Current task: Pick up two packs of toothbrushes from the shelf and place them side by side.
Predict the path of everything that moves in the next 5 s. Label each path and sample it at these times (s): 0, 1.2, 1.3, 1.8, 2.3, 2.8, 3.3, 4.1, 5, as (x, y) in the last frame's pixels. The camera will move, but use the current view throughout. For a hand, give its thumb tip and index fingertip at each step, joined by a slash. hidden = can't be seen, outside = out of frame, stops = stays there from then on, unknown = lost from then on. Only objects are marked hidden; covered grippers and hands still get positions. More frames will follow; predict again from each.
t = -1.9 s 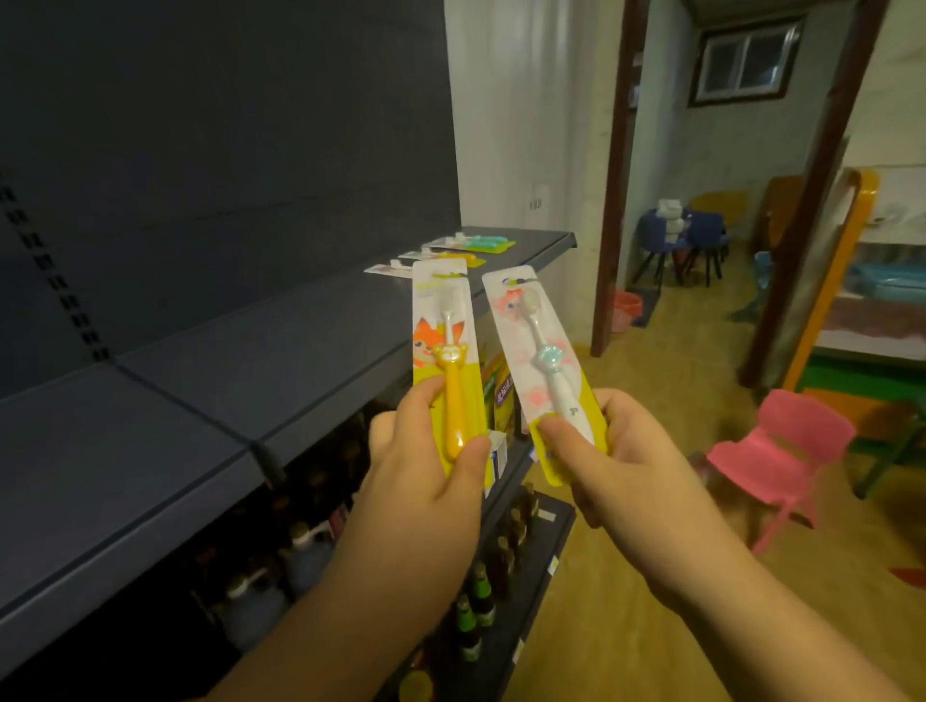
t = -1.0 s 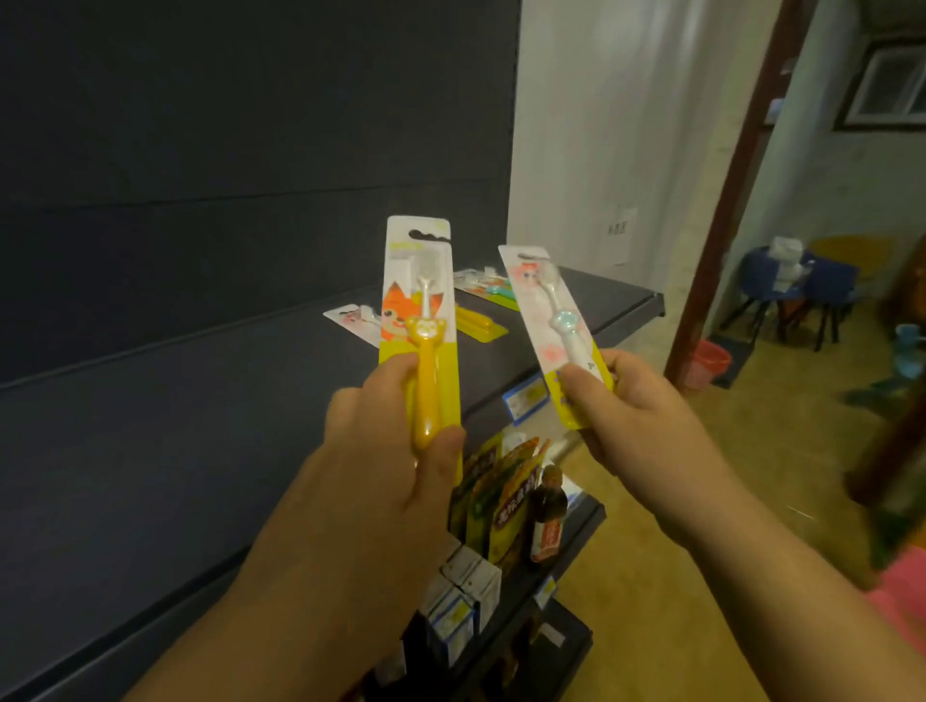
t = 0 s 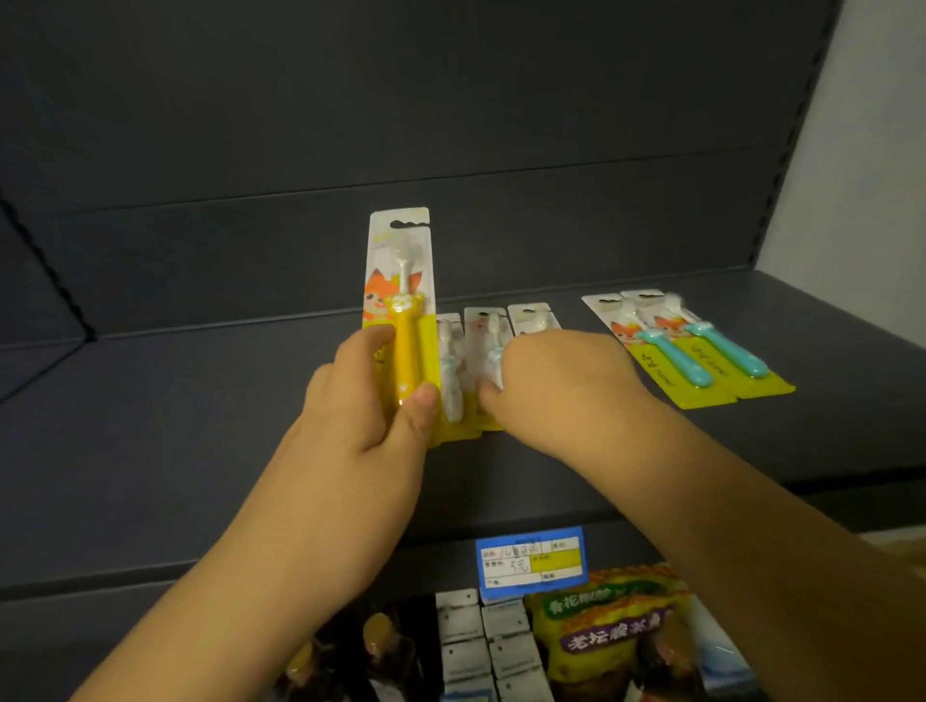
yellow fox children's toothbrush pack: (402, 316) (597, 313) (596, 320) (610, 353) stops
white and pink children's toothbrush pack: (489, 359) (512, 348) stops
left hand: (429, 384)/(408, 318) (690, 358)/(618, 342) (688, 369)/(613, 346) (632, 359)/(616, 297) (568, 400)/(547, 359) (576, 398)/(553, 360) (576, 396)/(553, 363) (580, 399)/(558, 361) (51, 509)/(20, 427)
right hand: (487, 362)/(518, 385) (689, 357)/(683, 342) (684, 362)/(674, 350) (673, 376)/(650, 347) (666, 389)/(650, 354) (662, 390)/(651, 354) (665, 386)/(656, 349) (661, 388)/(653, 350) (121, 476)/(136, 410)

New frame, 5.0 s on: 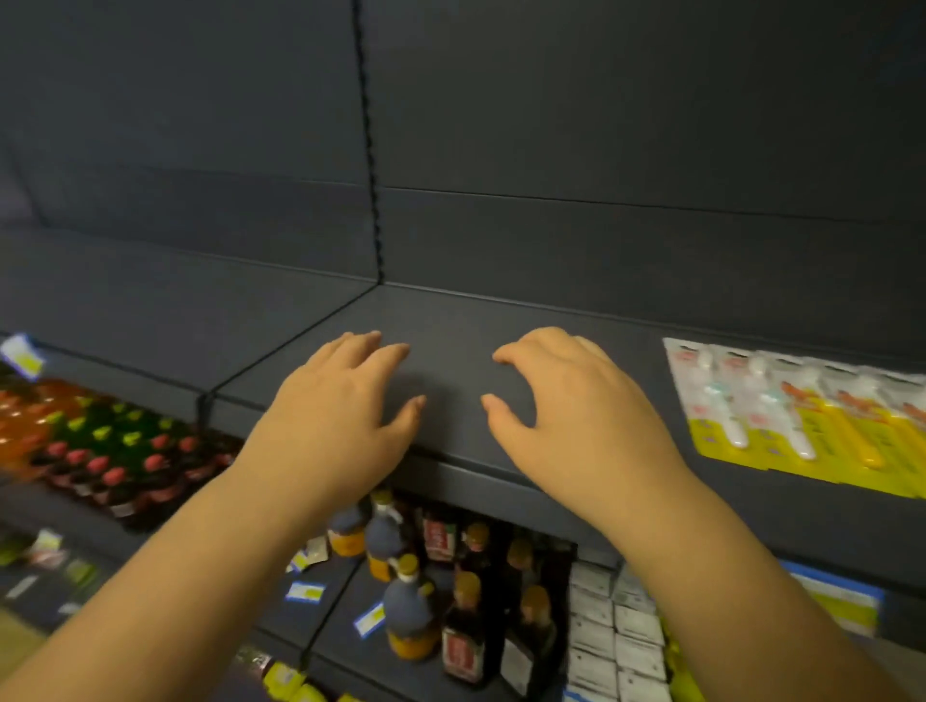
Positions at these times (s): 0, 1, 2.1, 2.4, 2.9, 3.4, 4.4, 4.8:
left hand: (426, 394)/(407, 333) outside outside outside outside outside outside outside
right hand: (486, 387)/(490, 344) outside outside outside outside outside outside outside

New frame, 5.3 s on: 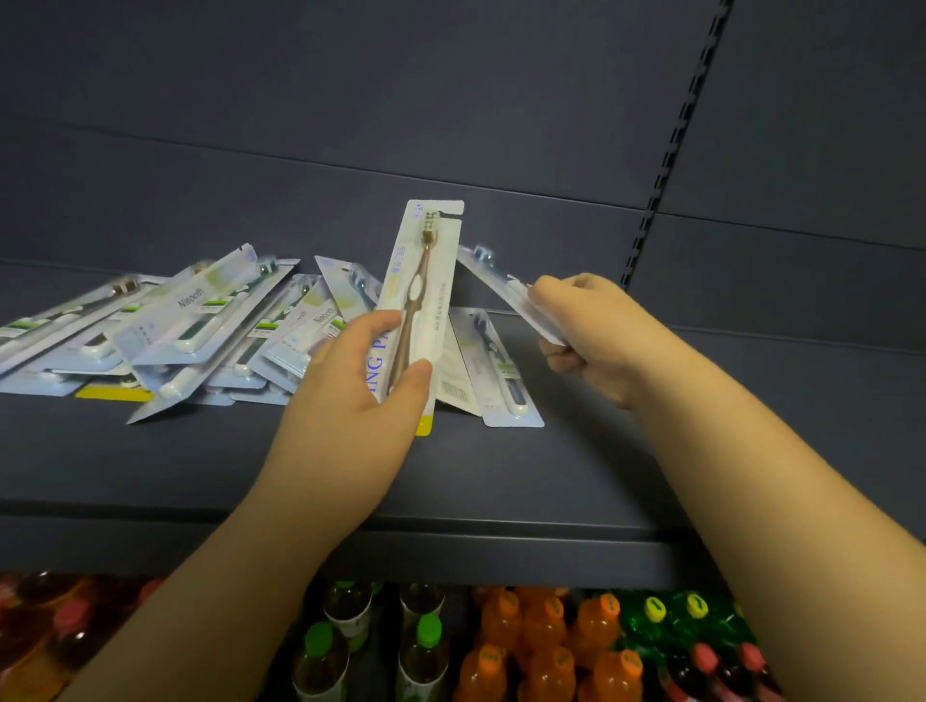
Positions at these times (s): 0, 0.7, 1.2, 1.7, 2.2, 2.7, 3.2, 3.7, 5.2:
brown toothbrush pack with yellow edge: (415, 307) (691, 359) (712, 373) (675, 369) (694, 355) (698, 377) stops
blue toothbrush pack: (514, 294) (761, 334) (803, 370) (790, 384) (806, 383) (893, 389) (875, 390) (873, 391) hidden
left hand: (420, 357)/(404, 307) (769, 390)/(722, 335) (792, 392)/(750, 388) (753, 384)/(708, 386) (826, 405)/(766, 382) outside/(913, 419) outside outside outside
right hand: (530, 298)/(544, 315) (814, 349)/(825, 344) (880, 370)/(896, 373) (868, 381)/(887, 385) (898, 384)/(900, 386) outside outside outside (325, 570)/(304, 448)

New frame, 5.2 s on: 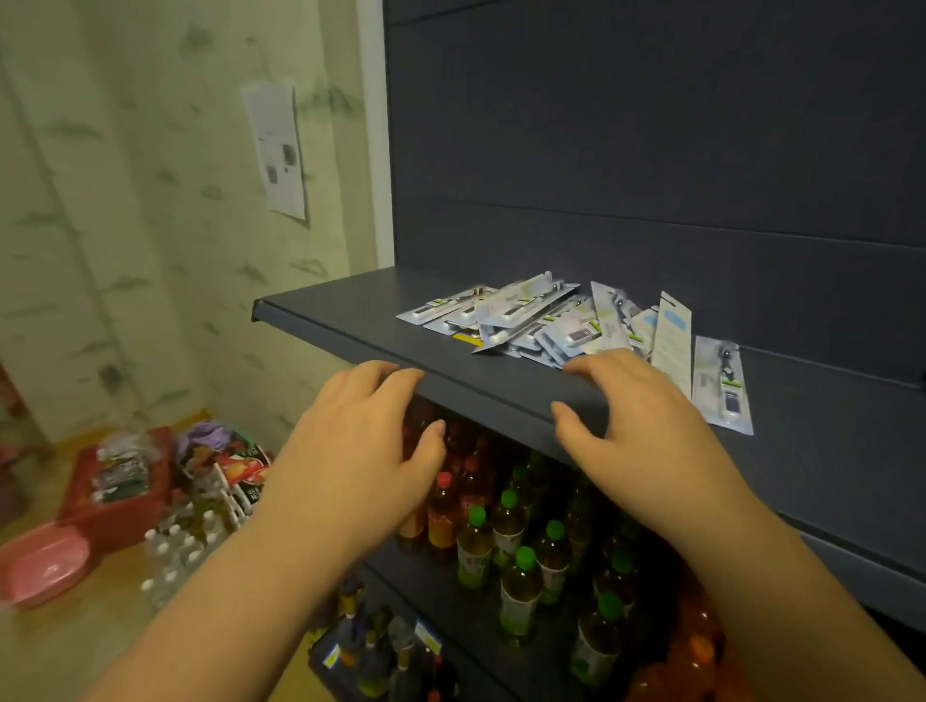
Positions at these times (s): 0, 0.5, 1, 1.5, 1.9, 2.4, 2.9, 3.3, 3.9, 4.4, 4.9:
green toothbrush pack: (514, 300) (514, 300) (526, 277) (591, 281) (597, 284) (610, 269) (742, 321) outside outside outside outside
purple toothbrush pack: (671, 340) (671, 340) (677, 352) (687, 333) (726, 370) (765, 355) (875, 451) outside outside outside outside
left hand: (447, 421)/(431, 360) (528, 324)/(512, 302) (539, 306)/(511, 302) (579, 316)/(571, 283) (580, 329)/(579, 285) (585, 317)/(591, 268) (742, 371)/(739, 306) outside outside outside outside
right hand: (552, 402)/(557, 353) (610, 335)/(629, 297) (628, 349)/(649, 331) (646, 326)/(676, 332) (696, 347)/(711, 342) (705, 342)/(741, 320) (877, 432)/(904, 426) outside outside outside outside

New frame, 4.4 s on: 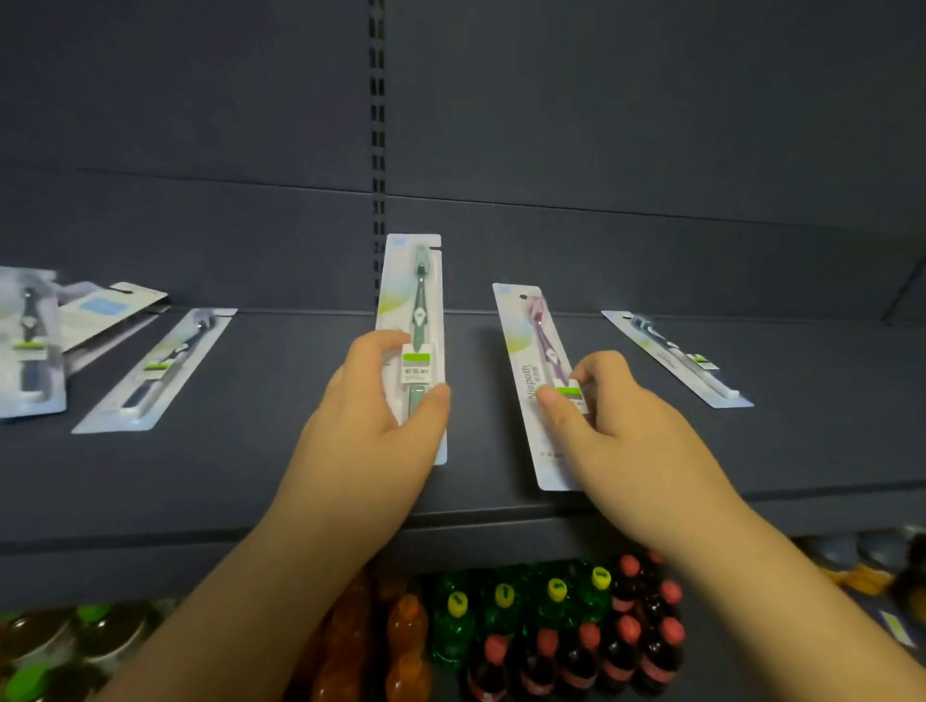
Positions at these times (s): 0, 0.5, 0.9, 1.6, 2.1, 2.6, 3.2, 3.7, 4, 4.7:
green toothbrush pack: (414, 342) (603, 338) (778, 337) outside (907, 353) (870, 351) (887, 350) (888, 356) (902, 351) (921, 350)
purple toothbrush pack: (543, 384) (707, 372) (859, 362) outside outside outside outside outside outside (829, 358)
left hand: (433, 383)/(408, 332) (614, 374)/(588, 329) (784, 370)/(751, 329) outside/(905, 349) (903, 360)/(870, 356) (878, 361)/(829, 355) (897, 361)/(842, 355) (880, 356)/(849, 363) (885, 358)/(860, 367) (912, 353)/(874, 360)
right hand: (547, 383)/(577, 392) (723, 373)/(738, 384) (878, 364)/(881, 374) outside outside outside outside outside outside (835, 354)/(827, 342)

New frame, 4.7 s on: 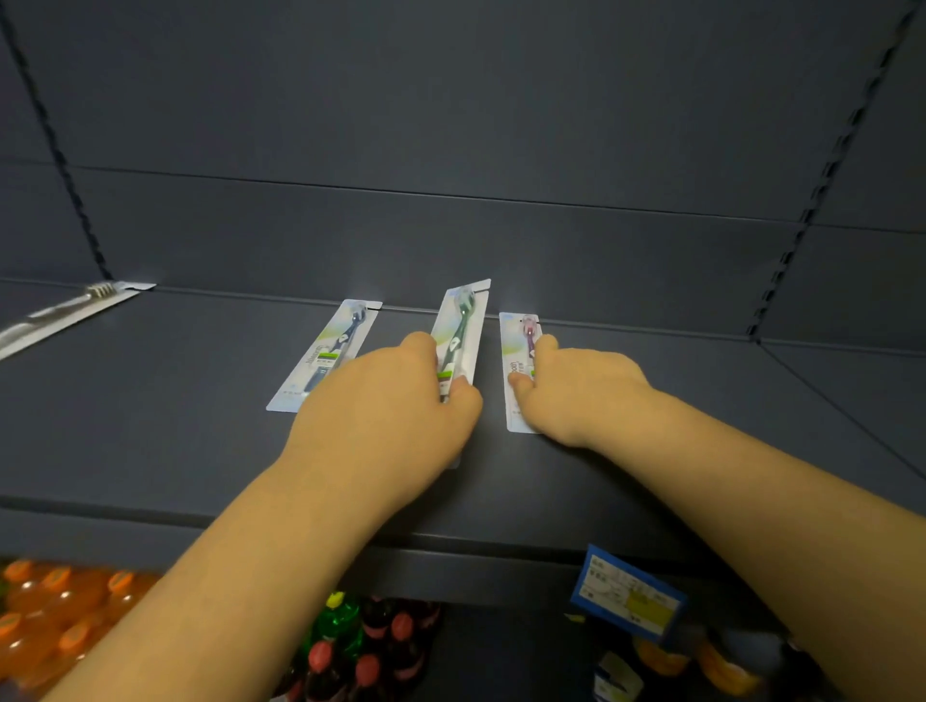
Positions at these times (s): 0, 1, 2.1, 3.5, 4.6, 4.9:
green toothbrush pack: (456, 359) (862, 392) (800, 379) hidden hidden hidden
purple toothbrush pack: (522, 371) (550, 373) (550, 373) hidden hidden hidden
left hand: (461, 363)/(435, 369) (898, 396)/(833, 387) (827, 400)/(767, 386) outside outside outside
right hand: (517, 364)/(547, 352) outside outside outside outside outside

